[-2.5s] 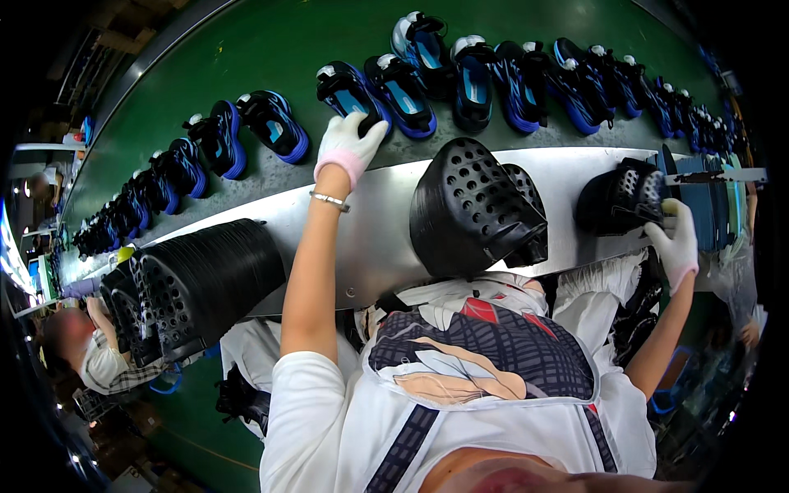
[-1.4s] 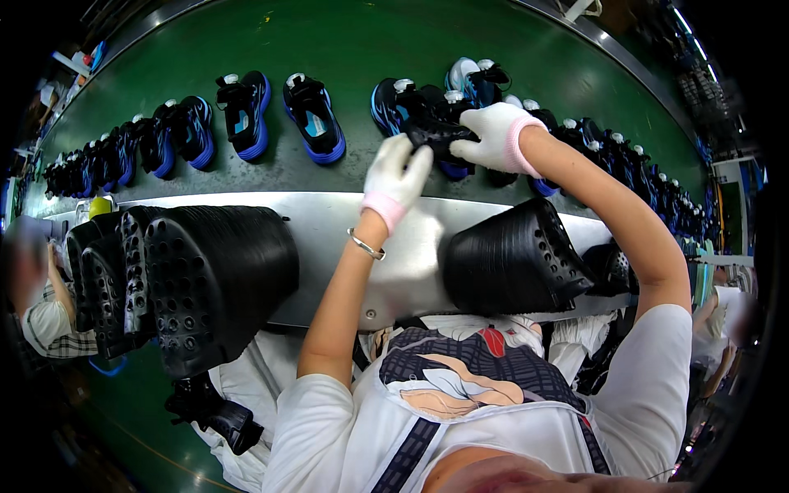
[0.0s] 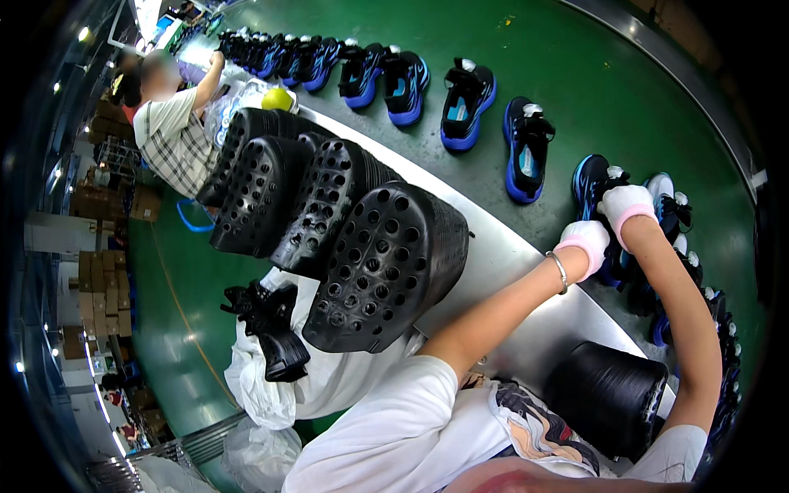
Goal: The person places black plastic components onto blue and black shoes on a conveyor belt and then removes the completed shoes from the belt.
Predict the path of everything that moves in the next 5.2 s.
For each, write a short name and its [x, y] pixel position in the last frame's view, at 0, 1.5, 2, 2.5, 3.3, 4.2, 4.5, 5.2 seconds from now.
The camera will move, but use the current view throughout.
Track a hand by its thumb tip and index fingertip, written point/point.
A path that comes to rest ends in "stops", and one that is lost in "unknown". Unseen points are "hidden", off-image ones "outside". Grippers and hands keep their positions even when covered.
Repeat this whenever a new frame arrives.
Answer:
black perforated plastic insert: hidden [667, 452] hidden hidden [615, 247] [564, 195] [561, 197] hidden
black and blue sneaker: [594, 195] [496, 150] stops
black and blue sneaker: hidden [615, 231] [595, 209] [557, 229] [557, 229] [548, 169] [542, 167] [535, 164]
left hand: [601, 252]/[592, 248] [600, 250]/[600, 231] [589, 247]/[586, 229] [670, 320]/[665, 260] [619, 238]/[615, 202] [562, 224]/[561, 209] [559, 225]/[557, 213] [560, 224]/[548, 216]
right hand: [607, 211]/[611, 212] [655, 477]/[660, 473] [651, 468]/[664, 460] unknown

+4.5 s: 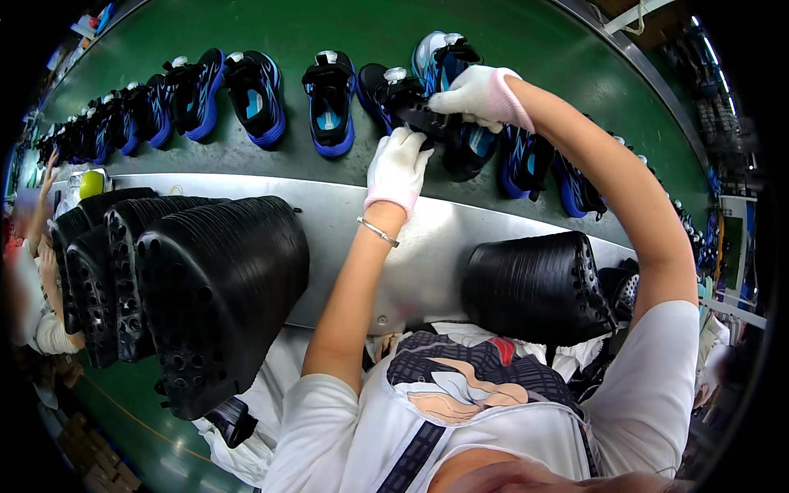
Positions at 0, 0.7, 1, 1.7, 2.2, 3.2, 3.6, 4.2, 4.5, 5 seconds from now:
black perforated plastic insert: hidden hidden hidden hidden hidden [641, 291] [660, 214] [514, 148] [502, 156] [491, 136]
black and blue sneaker: [388, 99] [379, 100] [380, 97] [360, 89] stops
black and teal sneaker with white toe: [444, 59] [444, 59] [444, 59] [439, 74] [470, 120] [455, 120] [449, 101] [449, 101] [449, 101] [442, 103]
black and teal sneaker with white toe: [471, 144] [471, 144] [471, 144] [511, 137] [575, 169] stops
left hand: [431, 150]/[423, 139] [431, 149]/[414, 147] [430, 145]/[411, 143] [453, 123]/[441, 107] [495, 167]/[474, 159] [480, 162]/[477, 132] [563, 137]/[551, 122] [484, 125]/[484, 94] [478, 144]/[467, 124] [466, 162]/[470, 145]
right hand: [430, 106]/[463, 120] [410, 121]/[405, 115] [399, 111]/[398, 104] [506, 190]/[494, 171] [615, 206]/[612, 191] [627, 318]/[641, 306] [649, 262]/[668, 226] [548, 197]/[541, 169] [537, 187]/[545, 168] [512, 141]/[527, 130]

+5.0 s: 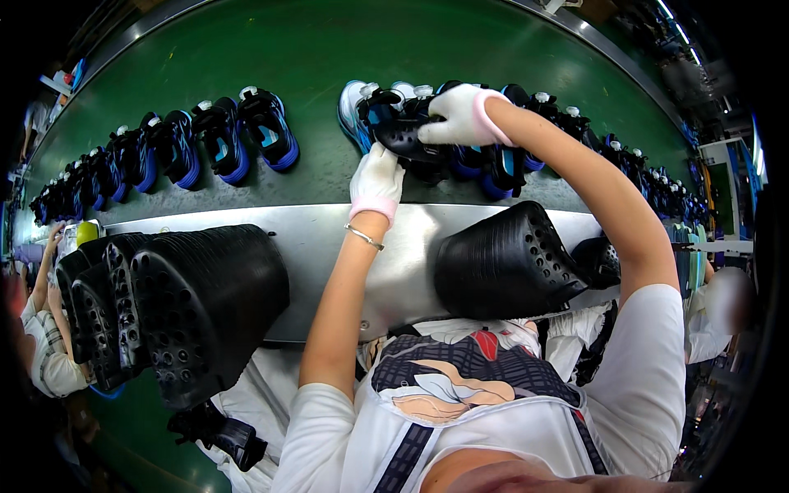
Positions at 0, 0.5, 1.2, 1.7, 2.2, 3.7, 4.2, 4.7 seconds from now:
black perforated plastic insert: hidden hidden hidden hidden [629, 253] [475, 150] [412, 152] [414, 155]
black and teal sneaker with white toe: [367, 116] [356, 118] [353, 120] [345, 110] [300, 122] stops
black and teal sneaker with white toe: [417, 111] [417, 111] [417, 111] [417, 111] [384, 126] hidden [376, 112] [376, 112]
left hand: [396, 165]/[398, 149] [394, 168]/[392, 157] [397, 166]/[389, 162] [369, 152]/[356, 149] [393, 170]/[383, 143] [448, 134]/[470, 121] [408, 150]/[416, 131] [411, 151]/[423, 153]
right hand: [424, 135]/[445, 121] [388, 137]/[382, 128] [378, 125]/[374, 118] [496, 120]/[496, 114] [637, 272]/[633, 270] [521, 192]/[515, 163] [453, 180]/[467, 162] [434, 161]/[451, 160]

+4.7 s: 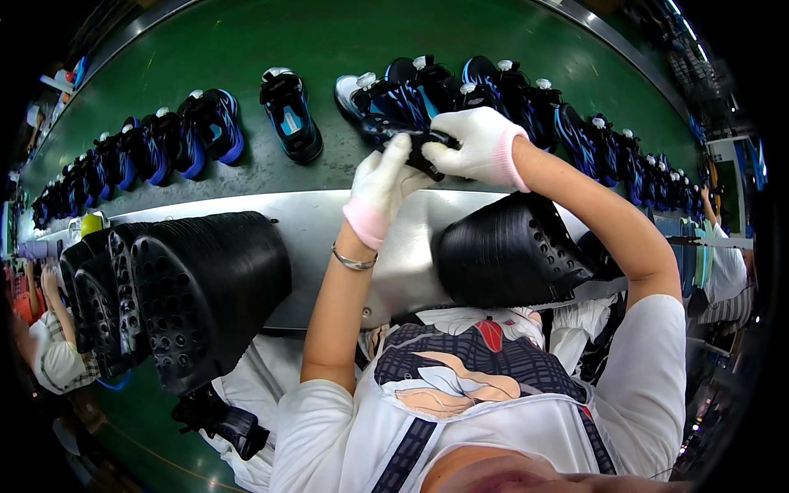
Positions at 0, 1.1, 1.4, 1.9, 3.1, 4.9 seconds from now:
black perforated plastic insert: hidden hidden hidden hidden [604, 244] [442, 120]
black and teal sneaker with white toe: [364, 105] [354, 105] [349, 110] [352, 104] [290, 113] [290, 113]
black and blue sneaker: [402, 91] [402, 91] [402, 91] [402, 91] [414, 114] [398, 101]
left hand: [404, 138]/[418, 140] [403, 151]/[398, 142] [411, 156]/[399, 147] [405, 151]/[397, 145] [435, 142]/[422, 129] [452, 168]/[439, 137]
right hand: [427, 148]/[446, 147] [375, 117]/[385, 109] [369, 129]/[378, 122] [365, 128]/[375, 118] [602, 267]/[615, 249] [459, 127]/[461, 106]

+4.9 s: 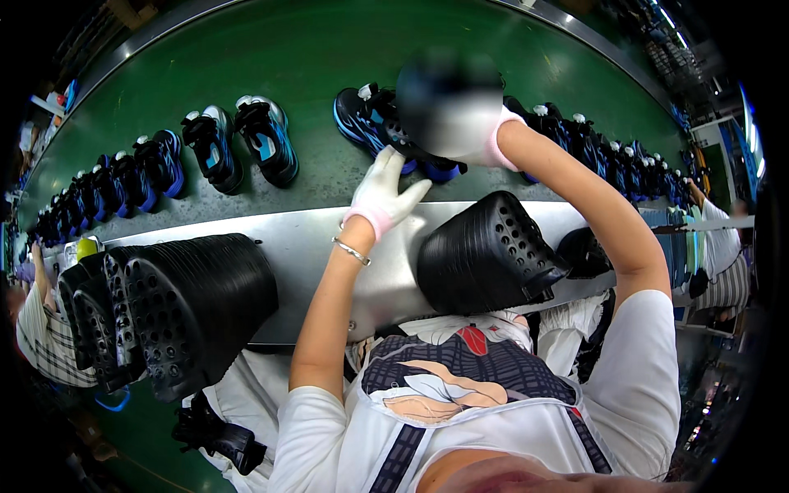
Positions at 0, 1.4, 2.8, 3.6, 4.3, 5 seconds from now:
black perforated plastic insert: hidden hidden [617, 240] [628, 234] [387, 159] [390, 145]
black and blue sneaker: [367, 121] [359, 129] [260, 131] stops
black and blue sneaker: [434, 160] [434, 160] [381, 132] [365, 128] [346, 109] [346, 109]
left hand: [424, 181]/[410, 153] [413, 169]/[402, 163] [378, 171]/[371, 142] [364, 155]/[352, 130] [382, 152]/[400, 122] [385, 147]/[390, 138]
right hand: [425, 141]/[428, 120] [387, 125]/[385, 123] [632, 257]/[630, 255] [630, 269]/[635, 256] [452, 192]/[439, 154] [413, 155]/[433, 147]

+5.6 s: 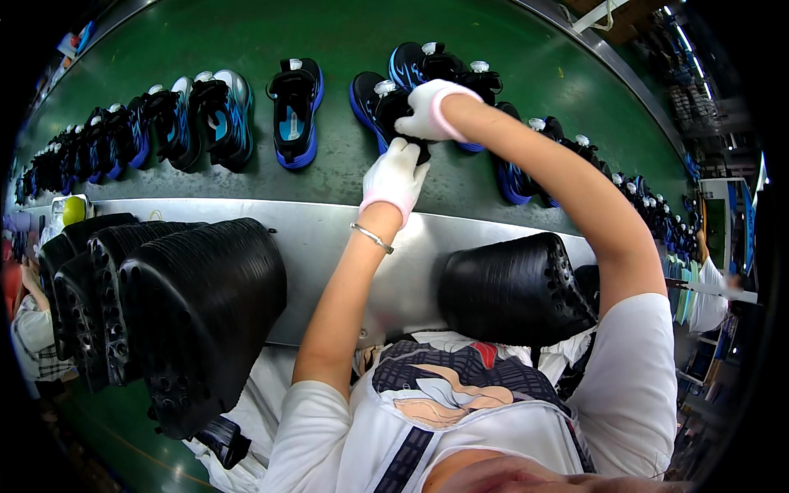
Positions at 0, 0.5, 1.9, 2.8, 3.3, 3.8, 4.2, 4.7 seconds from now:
black perforated plastic insert: hidden hidden hidden hidden hidden [596, 180] [432, 183] [356, 164]
black and blue sneaker: [377, 106] [373, 108] [290, 172] stops
black and blue sneaker: [419, 69] [419, 69] [380, 67] [426, 105] [431, 104] [393, 112] stops
left hand: [425, 167]/[415, 152] [422, 163]/[409, 158] [405, 117]/[396, 99] [446, 157]/[429, 123] [442, 151]/[419, 120] [468, 146]/[475, 122] [375, 97]/[447, 115] [314, 115]/[348, 126]
right hand: [402, 126]/[428, 120] [386, 125]/[393, 125] [601, 295]/[607, 284] [592, 285]/[604, 273] [606, 287]/[617, 277] [600, 228]/[618, 190] [479, 225]/[477, 172] [374, 194]/[403, 175]

